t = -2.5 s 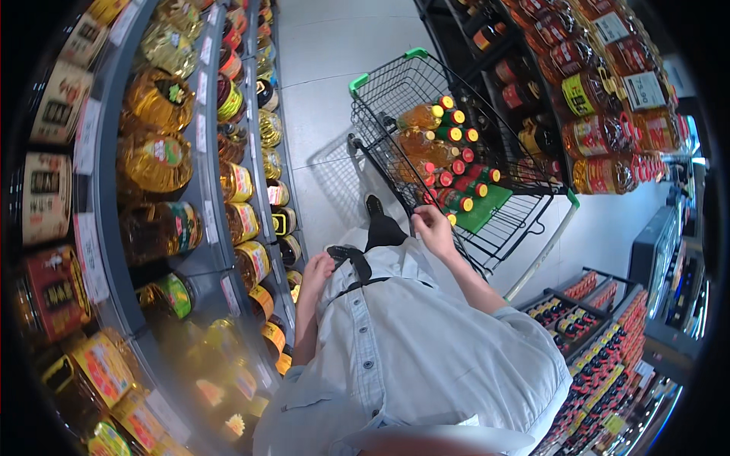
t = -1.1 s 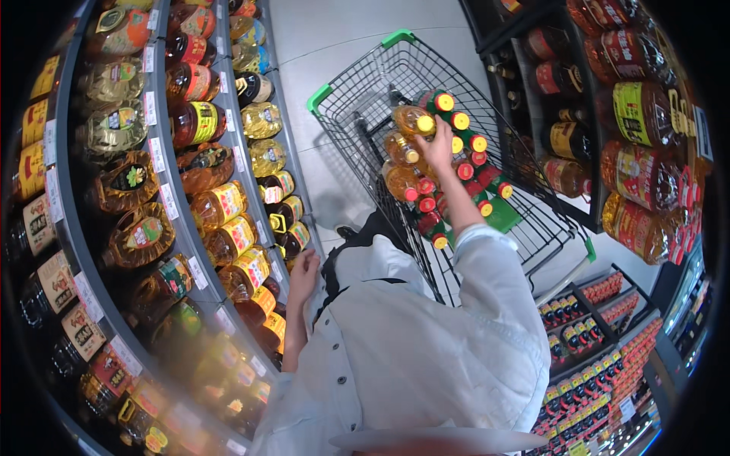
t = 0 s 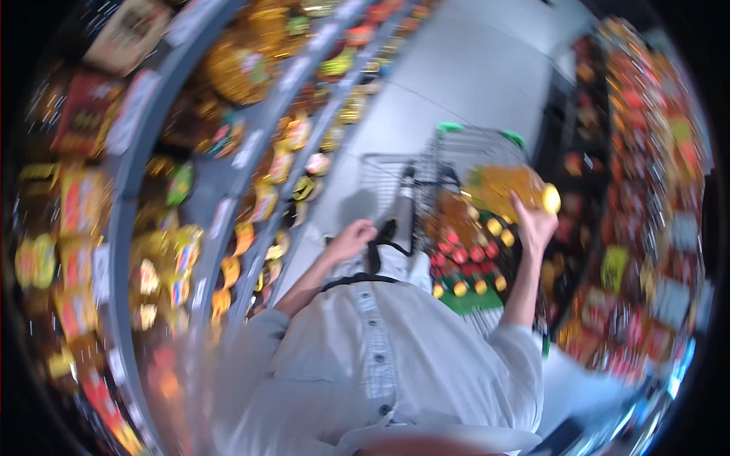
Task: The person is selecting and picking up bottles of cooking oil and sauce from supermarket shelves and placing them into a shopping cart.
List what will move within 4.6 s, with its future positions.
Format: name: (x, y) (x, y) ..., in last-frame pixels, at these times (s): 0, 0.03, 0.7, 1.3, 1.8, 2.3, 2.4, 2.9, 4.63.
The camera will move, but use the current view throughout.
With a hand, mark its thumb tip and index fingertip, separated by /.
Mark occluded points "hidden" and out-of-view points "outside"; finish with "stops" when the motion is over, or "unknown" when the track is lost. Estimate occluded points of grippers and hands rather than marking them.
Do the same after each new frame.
shopping cart with green trim: (477, 222) (477, 222) (477, 222) (477, 222) (477, 222) (477, 222) (477, 222) (477, 222) (477, 250)
green-label oil bottle with yellow handle: (508, 190) (504, 192) (351, 214) (327, 199) (328, 179) (287, 206) (257, 211) (196, 218) (177, 194)
left hand: (374, 231)/(372, 225) (373, 228)/(373, 223) (285, 222)/(335, 219) (277, 215)/(328, 211) (291, 207)/(341, 202) (254, 233)/(279, 199) (235, 237)/(266, 197) (209, 223)/(222, 200) (301, 227)/(314, 232)
right hand: (513, 196)/(529, 186) (515, 196)/(529, 186) (404, 160)/(400, 153) (342, 128)/(355, 116) (320, 124)/(333, 106) (295, 198)/(290, 150) (260, 226)/(244, 171) (216, 236)/(172, 209) (451, 337)/(459, 336)

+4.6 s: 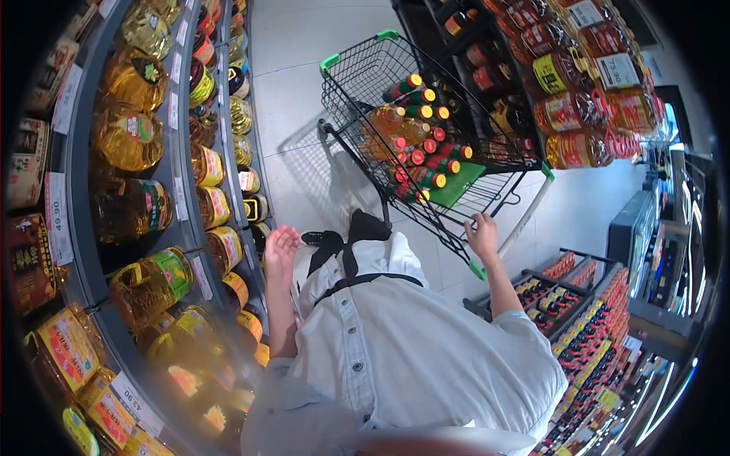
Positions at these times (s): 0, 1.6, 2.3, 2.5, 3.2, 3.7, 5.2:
shopping cart with green trim: (428, 142) (439, 175) (439, 227) (443, 252) (437, 268) (431, 292) (421, 341)
left hand: (272, 231)/(286, 227) (399, 335)/(397, 327) (417, 354)/(408, 346) (420, 339)/(409, 333) (401, 349)/(393, 333) (405, 371)/(397, 359) (405, 414)/(398, 406)
right hand: (466, 222)/(472, 217) (463, 239)/(463, 241) (429, 310)/(431, 298) (448, 332)/(448, 320) (481, 320)/(480, 307) (478, 342)/(474, 331) (467, 391)/(466, 386)

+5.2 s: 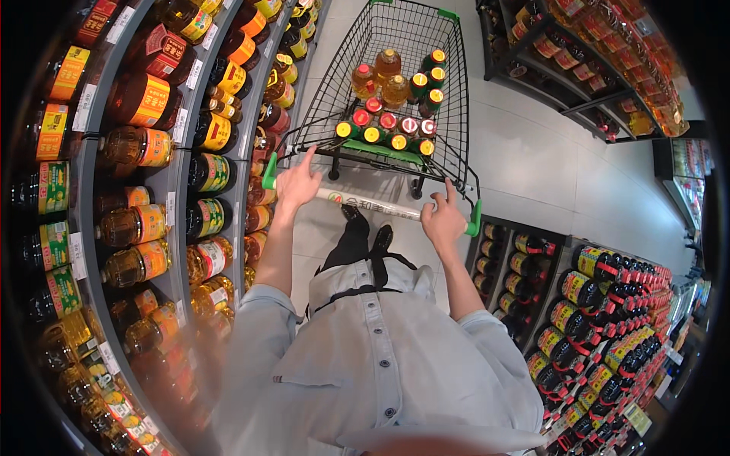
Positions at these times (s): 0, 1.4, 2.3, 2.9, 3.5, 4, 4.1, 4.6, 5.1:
shopping cart with green trim: (388, 108) (423, 137) (416, 133) stops
amber oil bottle with orange label: (387, 66) (387, 66) (387, 66) (370, 100) (366, 95) (356, 60) (337, 73) (287, 122) (248, 124)
left hand: (317, 176)/(313, 147) (339, 265)/(350, 251) (281, 229)/(279, 222) (276, 232)/(276, 232) (284, 221)/(284, 219) (290, 163)/(301, 161) (283, 134)/(309, 134) (241, 157)/(283, 150) (220, 170)/(241, 148)
right hand: (431, 207)/(434, 201) (476, 240)/(497, 239) (416, 146)/(439, 136) (376, 124)/(387, 99) (359, 92)/(378, 84) (374, 23)/(393, 26) (364, 18)/(379, 26) (295, 44)/(303, 58) (232, 63)/(240, 71)

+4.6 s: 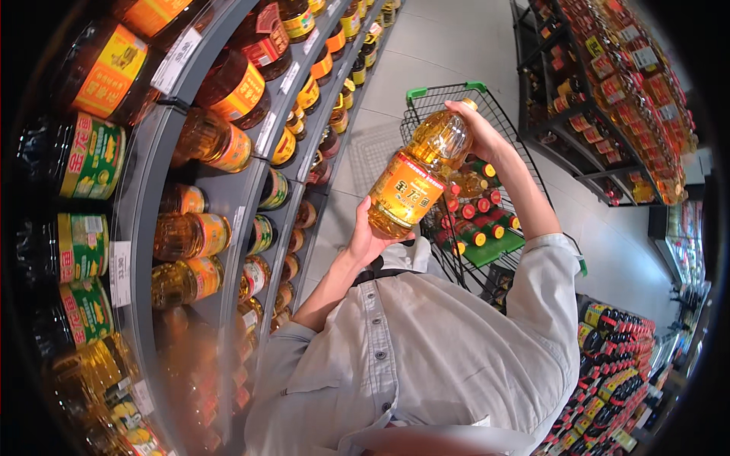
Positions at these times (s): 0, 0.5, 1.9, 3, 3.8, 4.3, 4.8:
amber oil bottle with orange label: (422, 173) (376, 161) (215, 187) (206, 201) (202, 188) stops
left hand: (365, 193)/(405, 196) (325, 198)/(350, 179) (238, 194)/(239, 187) (300, 258)/(310, 244) (344, 242)/(354, 242) (391, 290)/(395, 287) (364, 338)/(369, 334)
right hand: (449, 101)/(441, 112) (390, 93)/(382, 101) (182, 185)/(182, 170) (191, 195)/(185, 167) (476, 296)/(481, 298) (472, 289)/(477, 285) (467, 283)/(473, 275)

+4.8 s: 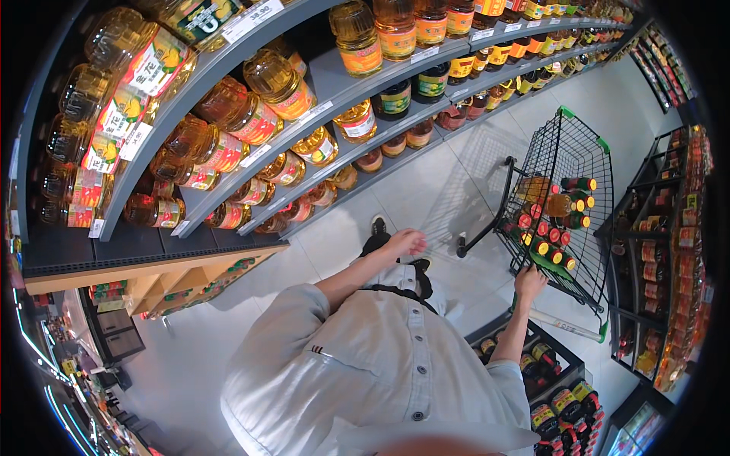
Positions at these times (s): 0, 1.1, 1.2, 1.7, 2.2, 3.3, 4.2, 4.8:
shopping cart with green trim: (557, 211) (516, 236) (516, 234) (527, 218) stops
red-capped oil bottle with red label: (532, 190) (532, 190) (532, 190) (532, 190) (485, 215) (527, 226) (484, 179) (437, 177)
left hand: (422, 234)/(424, 238) (264, 397)/(253, 435) (247, 383)/(231, 424) (384, 225)/(391, 213) (379, 224)/(377, 212) (478, 151)/(498, 180) (425, 133)/(457, 159) (374, 181)/(394, 175)
right hand: (527, 267)/(532, 266) (469, 306)/(471, 311) (465, 308)/(468, 313) (483, 251)/(494, 257) (492, 212)/(498, 229) (584, 271)/(577, 240) (557, 151)/(538, 157) (502, 141)/(476, 135)

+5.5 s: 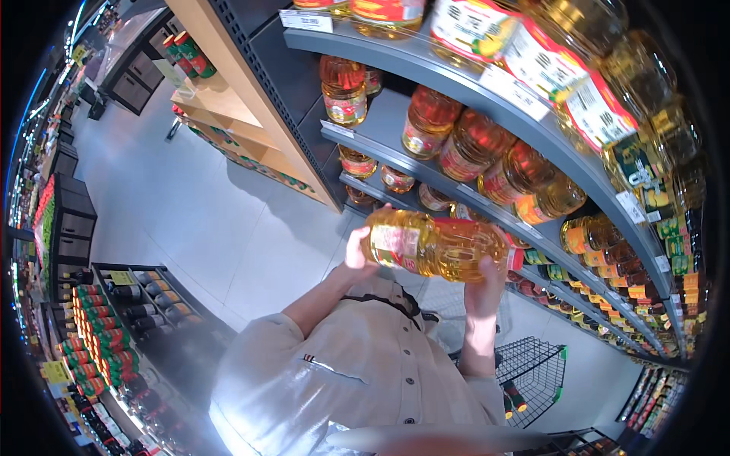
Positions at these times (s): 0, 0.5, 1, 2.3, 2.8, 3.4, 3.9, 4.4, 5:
red-capped oil bottle with red label: (437, 245) (370, 113) (378, 108) (383, 104) stops
golden oil bottle with yellow-orange label: (488, 393) (488, 393) (488, 393) (488, 393) (488, 393) (489, 392) (494, 386) (495, 390) (542, 406)
left hand: (367, 227)/(391, 209) (375, 160)/(379, 137) (390, 160)/(386, 142) (354, 230)/(362, 232) (428, 262)/(429, 264) (458, 314)/(452, 313) (458, 326)/(453, 324) (461, 325)/(456, 323) (498, 337)/(489, 344)
right hand: (484, 259)/(493, 229) (373, 127)/(401, 85) (387, 86)/(407, 82) (415, 289)/(420, 288) (463, 349)/(461, 347) (479, 393)/(477, 409) (486, 381)/(495, 390) (497, 385)/(501, 397) (549, 436)/(557, 431)

